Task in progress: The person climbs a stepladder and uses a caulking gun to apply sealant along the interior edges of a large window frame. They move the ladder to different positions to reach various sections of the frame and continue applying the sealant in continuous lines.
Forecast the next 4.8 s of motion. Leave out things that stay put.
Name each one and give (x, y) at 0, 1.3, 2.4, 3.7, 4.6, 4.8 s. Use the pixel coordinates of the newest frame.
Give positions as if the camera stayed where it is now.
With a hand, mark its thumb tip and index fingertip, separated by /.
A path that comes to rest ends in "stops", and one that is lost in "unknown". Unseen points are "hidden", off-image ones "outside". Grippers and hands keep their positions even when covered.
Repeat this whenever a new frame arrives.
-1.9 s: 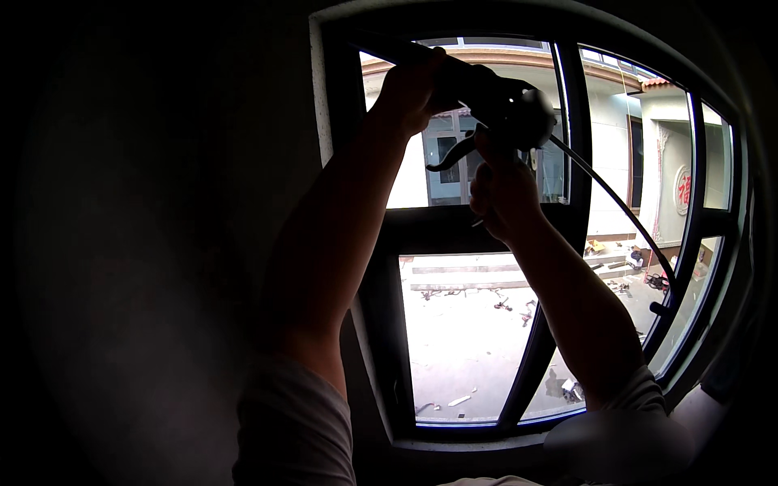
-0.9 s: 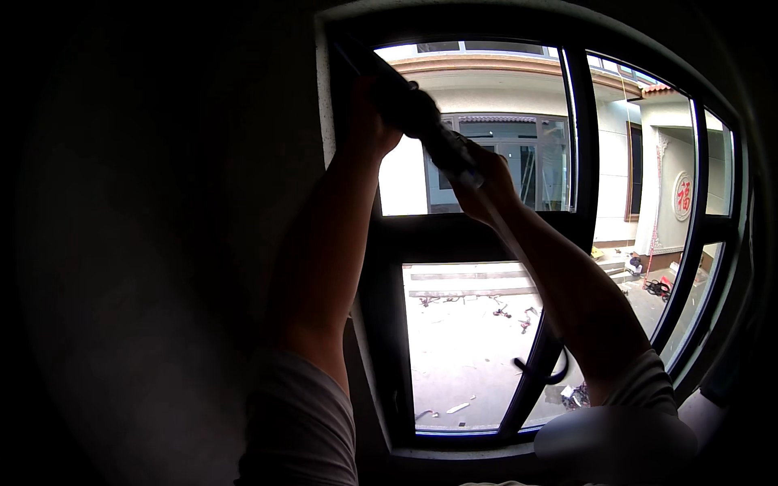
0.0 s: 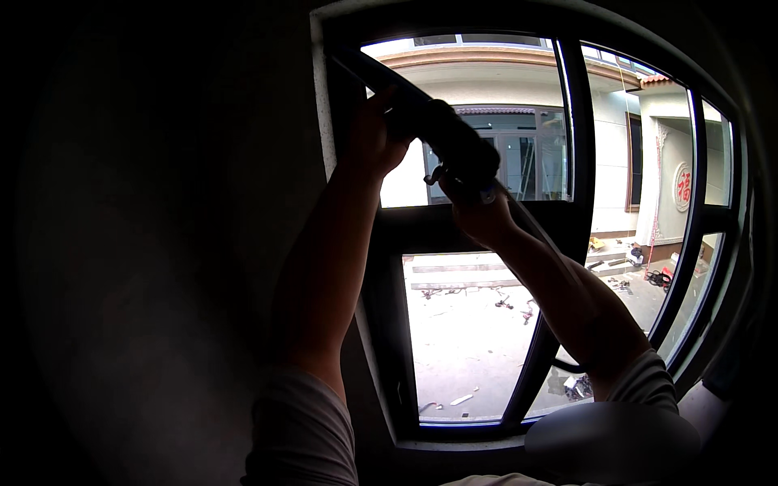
blue caulking gun: (428, 119) (551, 358) (517, 384) (461, 202) (478, 86) (486, 79)
left hand: (388, 85)/(410, 88) (532, 361)/(529, 347) (459, 415)/(485, 427) (348, 355)/(373, 330) (418, 146)/(443, 146) (425, 136)/(445, 137)
right hand: (439, 182)/(442, 178) (623, 405)/(598, 409) (588, 374)/(565, 374) (501, 171)/(482, 174) (595, 419)/(590, 421) (600, 425)/(596, 427)

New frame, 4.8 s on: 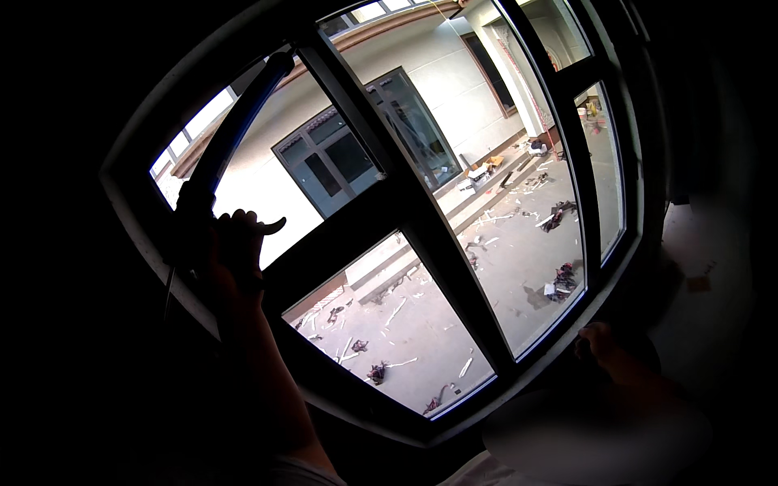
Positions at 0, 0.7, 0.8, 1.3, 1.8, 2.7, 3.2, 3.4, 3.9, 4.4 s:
blue caulking gun: (224, 143) (205, 136) (202, 135) (196, 130) (189, 122) (181, 128) (196, 151) (214, 163) (243, 216) (273, 256)
left hand: (204, 229)/(223, 214) (172, 211)/(194, 189) (171, 208)/(191, 185) (160, 200)/(181, 179) (151, 184)/(176, 171) (148, 188)/(170, 175) (162, 222)/(181, 213) (180, 239)/(196, 235) (216, 292)/(241, 311) (243, 334)/(264, 347)
right hand: (581, 328)/(579, 332) (570, 358)/(571, 362) (568, 361)/(570, 365) (566, 371)/(570, 370) (566, 376)/(573, 371) (564, 380)/(571, 376) (565, 382)/(572, 377) (568, 381)/(575, 377) stops

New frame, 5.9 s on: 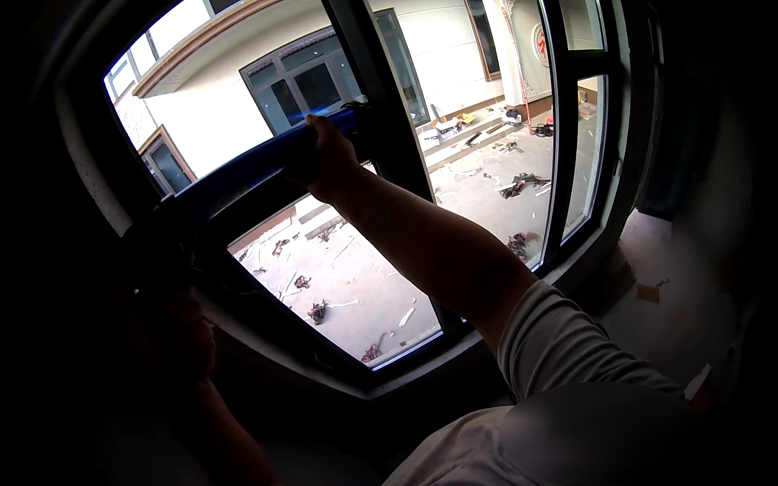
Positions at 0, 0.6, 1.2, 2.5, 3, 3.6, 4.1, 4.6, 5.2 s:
blue caulking gun: (231, 185) (221, 141) (159, 43) (145, 29) (197, 109) (275, 212) (280, 232) (356, 327) (396, 399)
left hand: (121, 292)/(178, 255) (174, 289)/(189, 256) (115, 177)/(133, 137) (104, 99)/(128, 99) (168, 228)/(209, 232) (283, 336)/(294, 339) (271, 343)/(291, 336) (274, 405)/(290, 389) (420, 414)/(402, 399)
right hand: (309, 115)/(302, 129) (261, 63)/(270, 88) outside outside (248, 23)/(258, 51) (305, 132)/(302, 153) (315, 150)/(316, 173) (424, 269)/(403, 278) (495, 370)/(500, 365)

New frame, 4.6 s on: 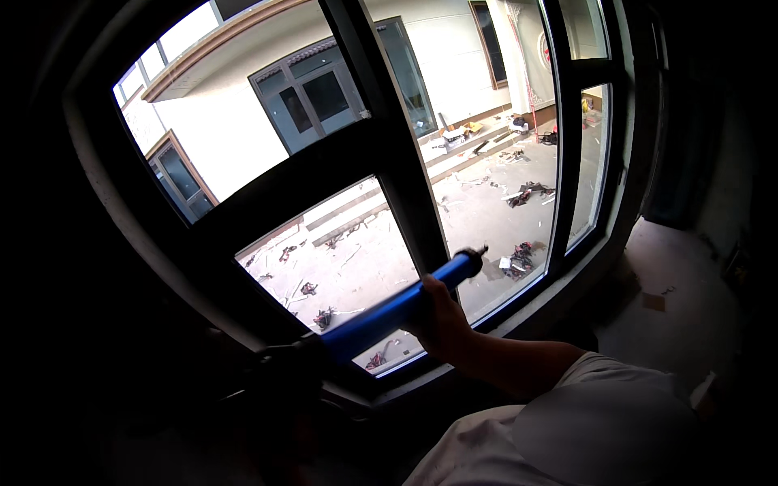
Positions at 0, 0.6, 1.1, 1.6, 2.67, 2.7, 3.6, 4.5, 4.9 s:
blue caulking gun: (359, 332) (397, 403) (417, 417) hidden (440, 413) (440, 413) (414, 470) outside outside
left hand: (275, 402)/(292, 388) (420, 419)/(403, 403) (437, 429)/(430, 418) (459, 421)/(459, 406) (434, 429)/(429, 416) (434, 429)/(429, 417) outside/(389, 482) outside outside
right hand: (427, 278)/(408, 285) (497, 378)/(503, 374) (532, 391)/(550, 373) (569, 411)/(585, 415) (551, 458)/(585, 427) (551, 457)/(586, 425) (550, 434)/(577, 408) outside outside

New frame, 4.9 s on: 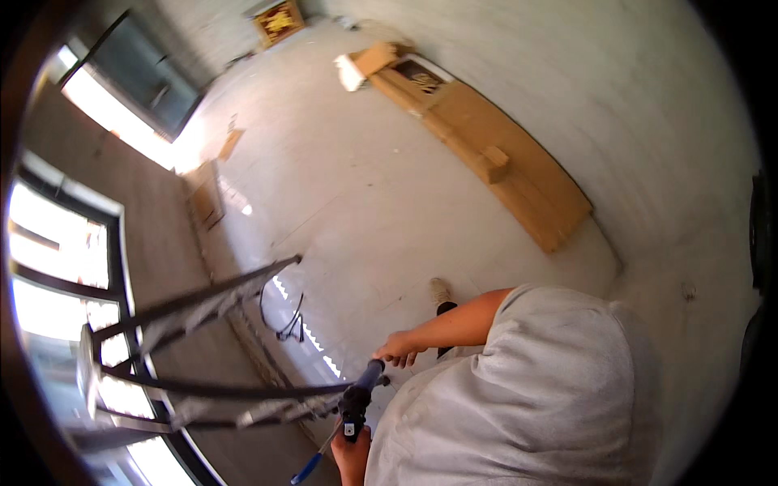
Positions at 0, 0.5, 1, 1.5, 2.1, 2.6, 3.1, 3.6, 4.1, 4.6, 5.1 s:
blue caulking gun: (362, 386) (358, 206) (329, 164) (336, 214) (359, 198) (321, 179) (335, 163) (330, 174) (325, 143) (361, 132) (394, 115)
torn cardboard strip: (498, 168) (498, 168) (498, 168) (498, 168) (484, 154) (397, 84) (315, 49) (292, 90) (249, 103) (305, 75) (327, 35)
left hand: (364, 432)/(352, 418) (307, 292)/(304, 288) (348, 166)/(345, 157) (349, 224)/(345, 216) (377, 212)/(369, 204) (337, 181)/(331, 176) (353, 160)/(344, 156) (347, 169)/(338, 163) (338, 149)/(349, 146) (375, 131)/(363, 126) (395, 116)/(413, 125)
right hand: (372, 356)/(389, 366) (371, 172)/(364, 189) (319, 199)/(321, 198) (471, 184)/(488, 195) (475, 179)/(473, 185) (431, 112)/(423, 117) (399, 81)/(371, 70) (358, 88)/(357, 95) (366, 43)/(356, 48) (408, 43)/(401, 50) (412, 27)/(407, 33)

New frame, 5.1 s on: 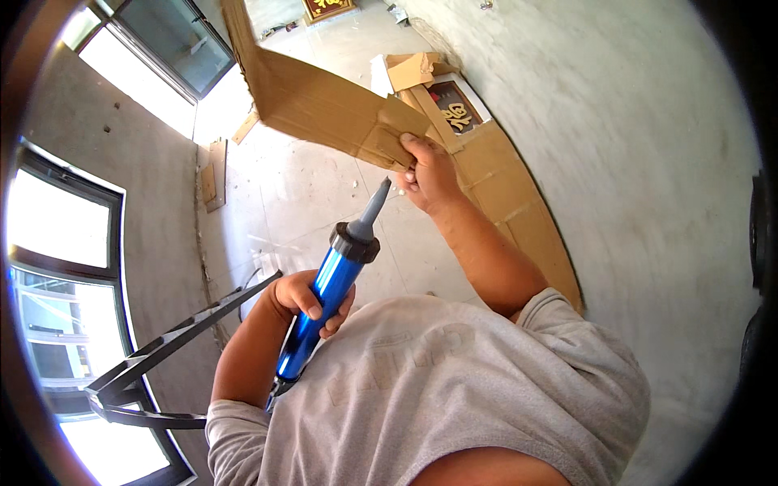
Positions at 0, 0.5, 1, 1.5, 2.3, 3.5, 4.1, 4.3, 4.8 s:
blue caulking gun: (321, 301) (329, 295) (319, 288) (320, 290) (266, 315) (185, 239) (188, 214) (188, 208) (186, 204)
gray metal stepladder: (176, 358) (176, 358) (176, 358) (176, 358) (176, 358) (176, 358) (176, 358) (165, 374) (201, 397)
torn cardboard strip: (310, 103) (287, 124) (283, 138) (268, 173) (388, 189) hidden hidden hidden hidden
left hand: (314, 316)/(344, 309) (342, 311)/(350, 290) (337, 286)/(336, 281) (338, 295)/(336, 284) (277, 307)/(271, 296) (156, 280)/(171, 270) (100, 395)/(99, 414) (114, 410)/(112, 434) (160, 468)/(154, 482)
right hand: (408, 138)/(399, 143) (420, 169)/(407, 175) (432, 158)/(420, 159) (414, 169)/(402, 169) (449, 211)/(449, 221) (223, 195)/(219, 196) (208, 190)/(207, 189) (207, 185)/(206, 183) (202, 179)/(201, 180)

